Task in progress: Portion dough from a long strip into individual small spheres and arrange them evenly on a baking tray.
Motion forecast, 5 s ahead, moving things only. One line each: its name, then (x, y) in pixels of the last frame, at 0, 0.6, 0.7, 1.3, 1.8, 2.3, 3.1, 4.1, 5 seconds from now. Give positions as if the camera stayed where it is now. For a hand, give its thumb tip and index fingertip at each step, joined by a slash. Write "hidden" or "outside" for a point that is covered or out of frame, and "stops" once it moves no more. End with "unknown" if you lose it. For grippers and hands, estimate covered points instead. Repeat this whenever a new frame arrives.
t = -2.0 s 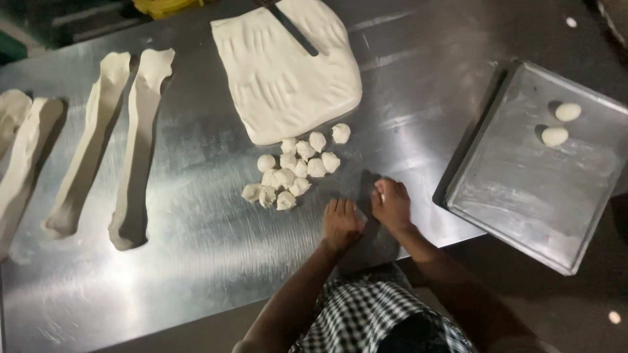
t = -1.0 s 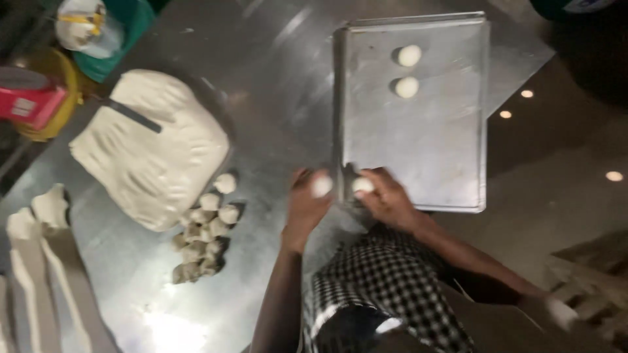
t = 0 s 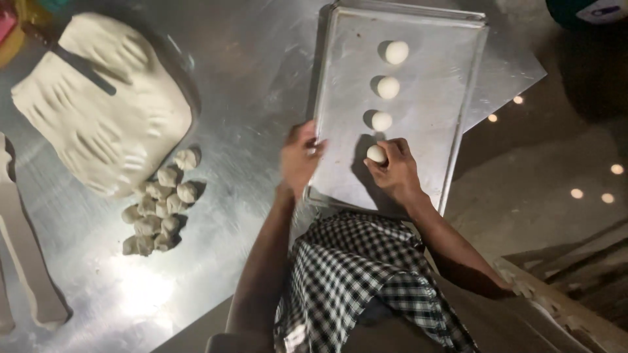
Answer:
small dough ball: (176, 203) (176, 203) (176, 203) (248, 234) (237, 227) hidden hidden hidden hidden
small dough ball: (187, 192) (187, 192) (187, 192) (280, 243) (232, 236) (252, 204) hidden hidden (286, 205)
left hand: (324, 144)/(314, 123) (209, 255)/(203, 247) (203, 262)/(197, 253) (173, 252)/(158, 247) (241, 238)/(232, 225) (214, 245)/(197, 240) (224, 220)/(217, 211) (238, 236)/(227, 231) (229, 246)/(218, 242)
right hand: (368, 161)/(379, 143) (261, 185)/(252, 172) (219, 198)/(205, 185) (275, 237)/(272, 234) (230, 240)/(227, 231) (248, 212)/(245, 199) (231, 186)/(237, 180) (249, 215)/(245, 208) (271, 207)/(264, 198)

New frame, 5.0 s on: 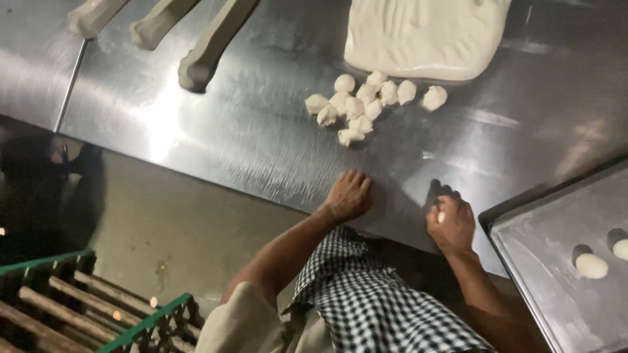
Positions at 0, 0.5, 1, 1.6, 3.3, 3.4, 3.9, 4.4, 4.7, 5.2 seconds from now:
small dough ball: hidden hidden hidden (405, 178) outside stops
small dough ball: (442, 216) hidden hidden (471, 202) outside stops
small dough ball: (349, 137) (349, 137) (349, 137) (349, 137) (349, 137) (349, 137) (349, 137) (359, 183) (370, 185) (342, 179)
small dough ball: (434, 97) (434, 97) (434, 97) (434, 97) (434, 97) (434, 97) (431, 104) (426, 238) (390, 197) (405, 227)
left hand: (372, 194)/(371, 182) (411, 166)/(406, 152) (396, 171)/(398, 159) (408, 186)/(420, 176) (591, 211)/outside (509, 206)/(524, 181) (341, 174)/(341, 152) (357, 179)/(360, 168) (386, 182)/(372, 183) (355, 185)/(351, 174)
right hand: (435, 205)/(442, 194) (447, 163)/(453, 156) (456, 179)/(469, 180) (466, 204)/(490, 193) outside outside (421, 112)/(434, 96) (423, 225)/(428, 213) (379, 196)/(387, 182) (399, 231)/(406, 226)

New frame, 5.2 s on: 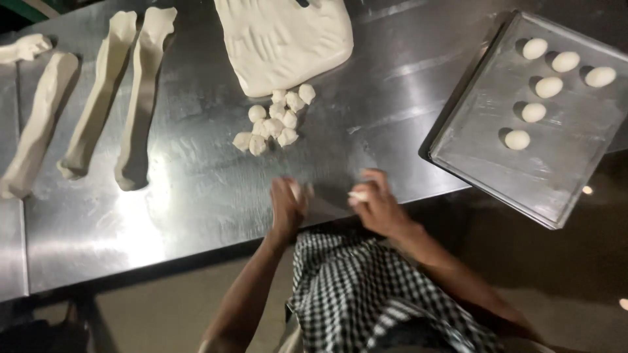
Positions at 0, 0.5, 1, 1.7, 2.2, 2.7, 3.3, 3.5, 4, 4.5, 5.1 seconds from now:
left hand: (304, 187)/(295, 180) (315, 166)/(303, 160) (312, 190)/(307, 181) (309, 198)/(306, 187) (339, 177)/(330, 168) (324, 155)/(316, 146) (311, 175)/(310, 168) (325, 146)/(319, 143) (317, 175)/(315, 170) (343, 166)/(338, 162) (359, 143)/(353, 134)
right hand: (355, 202)/(358, 195) (354, 152)/(367, 139) (380, 180)/(379, 171) (378, 181)/(375, 172) (358, 159)/(360, 157) (373, 135)/(375, 125) (392, 159)/(392, 149) (382, 136)/(384, 131) (389, 155)/(392, 146) (375, 147)/(377, 141) (382, 125)/(388, 128)

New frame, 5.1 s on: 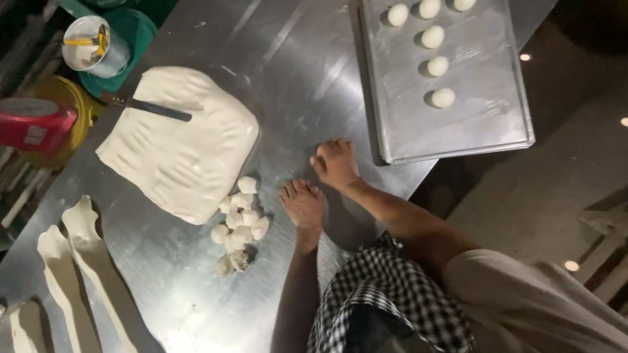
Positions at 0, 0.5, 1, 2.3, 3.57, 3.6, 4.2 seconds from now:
small dough ball: hidden (372, 108) (405, 36) (398, 51) stops
small dough ball: hidden (460, 62) (470, 22) hidden (463, 41) stops
small dough ball: (260, 228) (260, 228) (260, 228) (267, 238) hidden hidden (339, 210)
left hand: (312, 187)/(301, 184) (373, 121)/(363, 102) (407, 55)/(399, 37) (259, 275)/(235, 273) (301, 258)/(290, 253) (300, 254)/(289, 249) (296, 234)/(289, 232)
right hand: (319, 159)/(325, 158) (449, 79)/(457, 56) (459, 43)/(466, 21) (269, 249)/(273, 237) (350, 193)/(344, 187) (344, 191)/(338, 185) (327, 208)/(329, 204)

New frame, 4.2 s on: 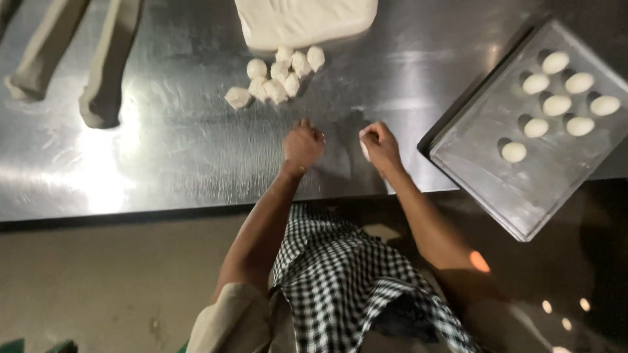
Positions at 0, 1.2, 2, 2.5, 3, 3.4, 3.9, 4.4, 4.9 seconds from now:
small dough ball: hidden hidden hidden hidden hidden hidden (323, 138) (501, 117) (505, 115)
small dough ball: (365, 147) hidden hidden hidden hidden hidden (389, 133) (568, 155) (580, 144)
left hand: (319, 130)/(313, 123) (314, 118)/(306, 110) (319, 116)/(309, 108) (298, 131)/(293, 124) (313, 155)/(309, 148) (315, 128)/(308, 120) (326, 146)/(330, 132) (497, 126)/(513, 106) (502, 127)/(517, 105)
right hand: (361, 136)/(365, 134) (346, 106)/(354, 101) (358, 108)/(361, 105) (386, 122)/(387, 114) (362, 154)/(363, 143) (387, 109)/(392, 105) (383, 137)/(389, 119) (549, 157)/(567, 147) (562, 147)/(582, 137)

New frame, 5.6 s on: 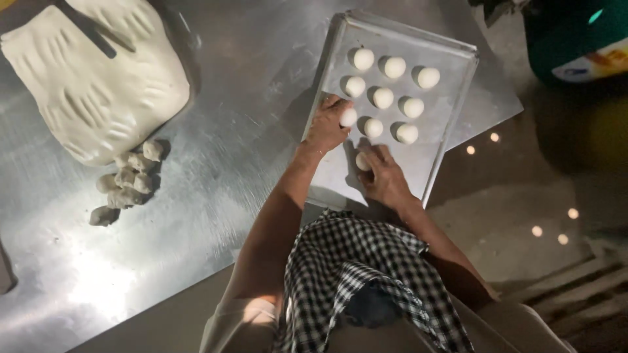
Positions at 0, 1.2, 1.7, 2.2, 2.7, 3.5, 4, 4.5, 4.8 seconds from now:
small dough ball: (153, 150) (153, 150) (151, 149) (193, 175) (248, 205) (215, 217) (190, 226) hidden hidden
small dough ball: (141, 162) hidden (140, 163) (180, 189) hidden hidden (182, 234) hidden hidden
left hand: (350, 128)/(350, 105) (346, 128)/(350, 106) (169, 161)/(151, 143) (196, 190)/(194, 170) (181, 239)/(175, 229) (190, 240)/(187, 226) (187, 222)/(188, 217) (180, 249)/(173, 241) (177, 206)/(172, 208)
right hand: (361, 175)/(363, 147) (399, 148)/(416, 130) (364, 180)/(359, 173) (198, 227)/(197, 210) (244, 207)/(244, 196) (242, 206)/(241, 200) (188, 226)/(199, 230) (230, 205)/(238, 204) (195, 176)/(208, 180)

